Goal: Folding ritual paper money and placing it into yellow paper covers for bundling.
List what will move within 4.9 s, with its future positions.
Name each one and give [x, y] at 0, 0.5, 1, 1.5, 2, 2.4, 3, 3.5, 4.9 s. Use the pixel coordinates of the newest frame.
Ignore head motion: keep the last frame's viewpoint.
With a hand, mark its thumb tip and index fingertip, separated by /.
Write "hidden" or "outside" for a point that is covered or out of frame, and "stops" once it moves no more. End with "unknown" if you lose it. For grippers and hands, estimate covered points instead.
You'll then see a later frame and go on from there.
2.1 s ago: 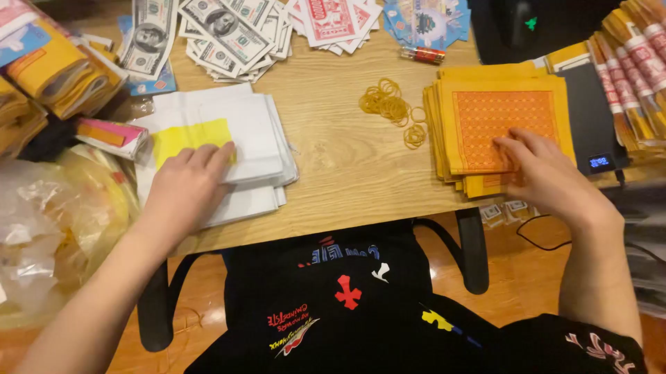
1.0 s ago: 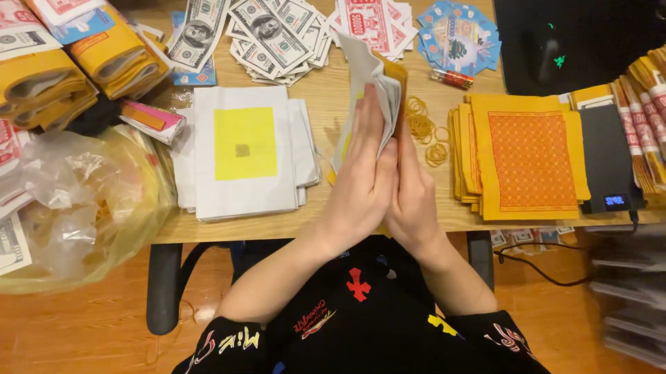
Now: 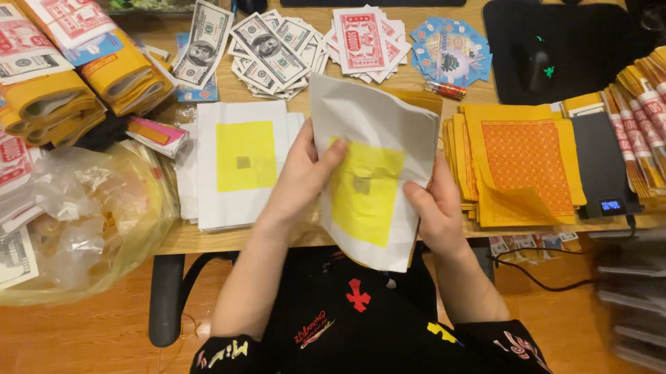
white paper sheets with yellow square: [369, 182] [390, 187] [416, 181] [408, 217] [399, 258] [270, 159] [251, 153] hidden [316, 141]
yellow paper cover with orange pattern: [421, 109] [356, 136] [417, 107] [391, 227] [395, 233] [232, 147] [214, 143] [262, 168] [281, 151]
imitation hundred-dollar note: [267, 50] [267, 50] [267, 50] [267, 50] [267, 50] [267, 50] [261, 38] [267, 166] [286, 157]
blue ritual banknote: [452, 55] [452, 55] [452, 55] [452, 55] [452, 55] [452, 55] [452, 55] [452, 55] [422, 34]
left hand: [346, 145]/[334, 111] [364, 191]/[324, 192] [276, 188]/[327, 141] [282, 214]/[344, 229] [379, 236]/[397, 220] [230, 149]/[232, 137] [209, 144]/[211, 133] [242, 149]/[262, 133] [282, 161]/[280, 131]
right hand: [412, 185]/[421, 139] [540, 206]/[436, 180] [475, 168]/[469, 133] [472, 213]/[453, 223] [428, 169]/[399, 172] [297, 49]/[291, 46] [286, 63]/[272, 38] [269, 160]/[261, 158] [437, 31]/[448, 48]

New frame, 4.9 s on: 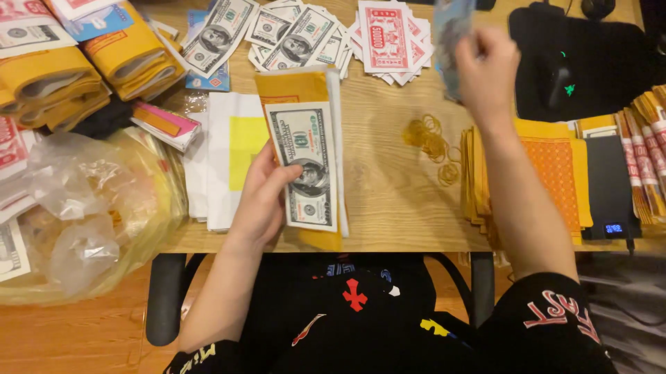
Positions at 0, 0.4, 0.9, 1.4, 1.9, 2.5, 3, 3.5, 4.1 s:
white paper sheets with yellow square: [337, 151] [358, 148] [345, 161] [347, 156] [338, 155] [361, 160] [382, 164] [364, 118] hidden
yellow paper cover with orange pattern: [299, 158] [319, 160] [309, 168] [314, 168] [305, 164] [331, 178] [350, 191] [361, 173] [340, 181]
imitation hundred-dollar note: [305, 166] [320, 171] [311, 183] [310, 180] [302, 167] [330, 181] [349, 196] [370, 193] [342, 185]
red and white ritual note: [385, 36] [385, 36] [385, 36] [389, 35] [404, 22] [364, 181] [362, 204] [371, 199] [348, 186]
left hand: [301, 169]/[299, 136] [317, 165]/[318, 138] [305, 183]/[310, 157] [306, 179]/[312, 150] [297, 168]/[298, 139] [318, 156]/[309, 137] [339, 179]/[347, 156] [362, 197]/[338, 155] [333, 176]/[320, 149]
right hand: [468, 42]/[479, 62] [348, 168]/[331, 155] [388, 34]/[382, 38] [366, 35]/[380, 32] [411, 5]/[399, 16] [381, 200]/[342, 189] [397, 234]/[383, 218] [373, 192]/[399, 162] [429, 129]/[432, 130]

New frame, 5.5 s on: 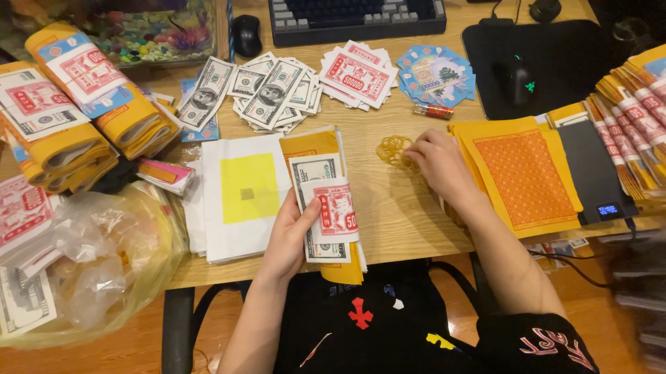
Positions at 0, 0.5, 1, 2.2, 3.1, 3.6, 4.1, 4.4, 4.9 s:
white paper sheets with yellow square: [348, 192] [372, 199] [369, 202] [301, 177] hidden hidden hidden hidden hidden
yellow paper cover with orange pattern: [325, 205] [344, 218] [347, 231] [326, 176] [353, 147] [227, 139] [63, 130] stops
imitation hundred-dollar note: [322, 208] [342, 225] [341, 236] hidden [358, 154] [226, 139] [54, 120] stops
red and white ritual note: [333, 210] [355, 230] [354, 251] [347, 163] [344, 170] hidden hidden hidden hidden
yellow rubber band: [406, 158] [382, 201] [382, 231] [349, 187] [349, 158] hidden hidden hidden hidden
left hand: [312, 198]/[315, 178] [335, 216]/[338, 189] [337, 227]/[344, 209] [337, 198]/[341, 222] [322, 184]/[306, 147] unknown
right hand: [408, 153]/[409, 154] [370, 206]/[370, 203] [395, 226]/[403, 241] [352, 182]/[346, 174] [366, 163]/[367, 147] [419, 149]/[411, 144] [546, 133]/[537, 126] [553, 157]/[555, 152] [524, 162]/[555, 143]

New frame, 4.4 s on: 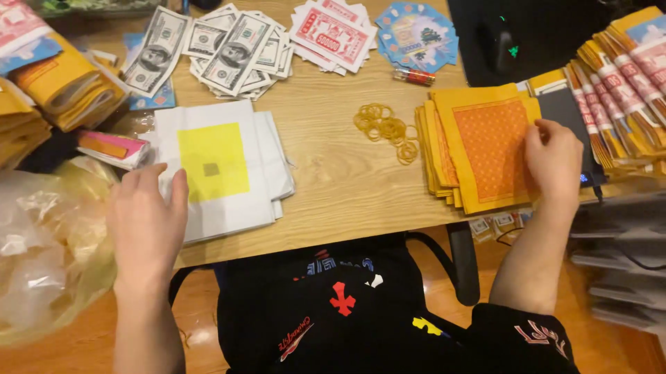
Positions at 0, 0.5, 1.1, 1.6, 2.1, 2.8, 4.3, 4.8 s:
white paper sheets with yellow square: [212, 169] [215, 169] [248, 136] [320, 120] [343, 131] [353, 146] [313, 204] [214, 167]
yellow paper cover with orange pattern: [489, 149] [488, 146] [467, 146] [348, 109] [371, 67] [320, 93] [282, 191] [175, 171]
left hand: [178, 175]/[163, 166] [210, 182]/[150, 145] [269, 176]/[269, 191] [368, 172]/[346, 120] [385, 207]/[369, 134] [312, 149]/[308, 141] [276, 193]/[288, 174] [170, 173]/[171, 151]
right hand: [534, 128]/[535, 123] [505, 133]/[536, 113] [508, 144]/[518, 110] [376, 159]/[377, 121] [392, 132]/[387, 117] [418, 140]/[411, 113] [308, 44]/[296, 52] [256, 48]/[243, 46]

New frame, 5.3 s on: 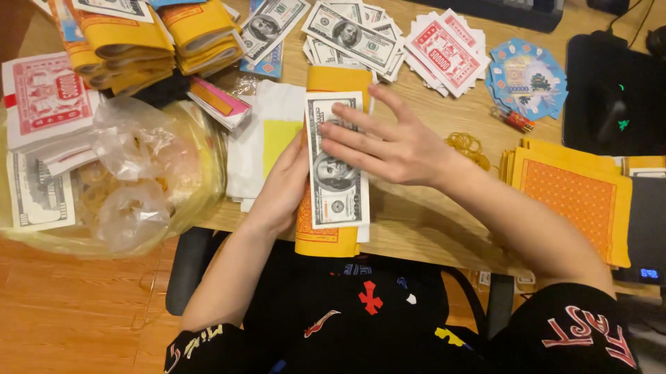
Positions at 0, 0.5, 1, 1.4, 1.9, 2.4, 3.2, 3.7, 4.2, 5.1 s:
white paper sheets with yellow square: [364, 208] [369, 170] [388, 162] [385, 172] [406, 160] [385, 162] [379, 162] [389, 167] [393, 159] [401, 145]
yellow paper cover with orange pattern: [333, 163] [333, 166] [352, 171] [350, 176] [373, 159] [355, 164] [350, 165] [354, 154] [367, 167] [370, 172]
imitation hundred-dollar note: [337, 159] [339, 169] [357, 173] [355, 176] [374, 168] [356, 168] [351, 165] [358, 152] [372, 168] [374, 182]
blue ritual banknote: [529, 81] [529, 81] [521, 75] [518, 80] [428, 168] [393, 141] [386, 136] hidden hidden hidden
red and white ritual note: [445, 54] [445, 54] [445, 54] [445, 54] [445, 54] [445, 54] [440, 42] [439, 71] [409, 163] [387, 189]
left hand: [317, 141]/[327, 118] [327, 167]/[330, 137] [346, 170]/[355, 145] [343, 171]/[352, 146] [363, 160]/[366, 135] [347, 164]/[350, 139] [342, 159]/[349, 136] [347, 149]/[348, 127] [356, 147]/[360, 125] [358, 167]/[360, 141]
right hand: [338, 142]/[320, 142] [490, 65]/[487, 51] [532, 104]/[529, 78] [535, 74]/[532, 62] [430, 156]/[418, 136] [431, 60]/[412, 68] [437, 82]/[440, 20] [451, 75]/[440, 83] [405, 186]/[384, 169] [457, 145]/[453, 135]

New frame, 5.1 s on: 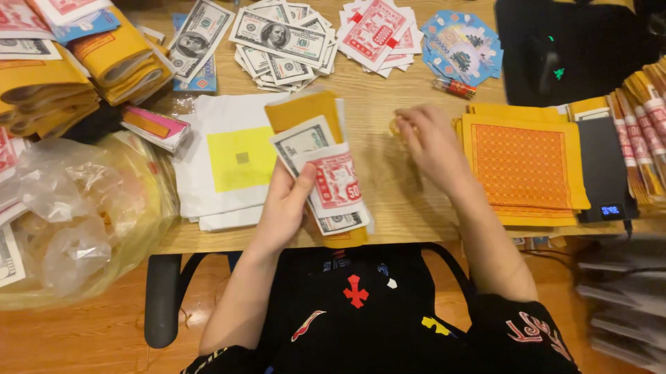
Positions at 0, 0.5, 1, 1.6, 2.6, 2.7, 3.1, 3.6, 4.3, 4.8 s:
white paper sheets with yellow square: [341, 135] [344, 136] [360, 157] [381, 180] [353, 121] [352, 121] [379, 163] hidden hidden hidden
yellow paper cover with orange pattern: [317, 168] [321, 176] [332, 183] [350, 201] [371, 138] [370, 138] [388, 151] [406, 105] outside [74, 30]
imitation hundred-dollar note: [319, 177] [320, 180] [328, 187] [344, 208] hidden hidden hidden [401, 116] [222, 56] [71, 7]
red and white ritual note: [335, 181] [335, 184] [344, 194] [356, 218] [412, 181] [407, 182] [388, 126] [401, 133] hidden hidden
yellow rubber band: hidden [414, 126] [419, 127] [385, 189] [396, 173] [397, 174] [393, 155] [388, 131] hidden hidden
left hand: [304, 165]/[303, 139] [301, 165]/[305, 144] [316, 171]/[326, 152] [338, 186]/[348, 168] [391, 177]/[385, 176] [396, 175]/[392, 171] [318, 175]/[340, 152] [351, 156]/[343, 108] [74, 41]/[71, 43] [258, 185]/[270, 164]
right hand: [400, 124]/[396, 115] [415, 123]/[418, 125] [420, 126]/[423, 120] [386, 179]/[376, 185] [393, 166]/[397, 159] [397, 164]/[397, 162] [393, 151]/[394, 144] [414, 128]/[418, 113] [511, 113]/[512, 102] [540, 154]/[540, 140]

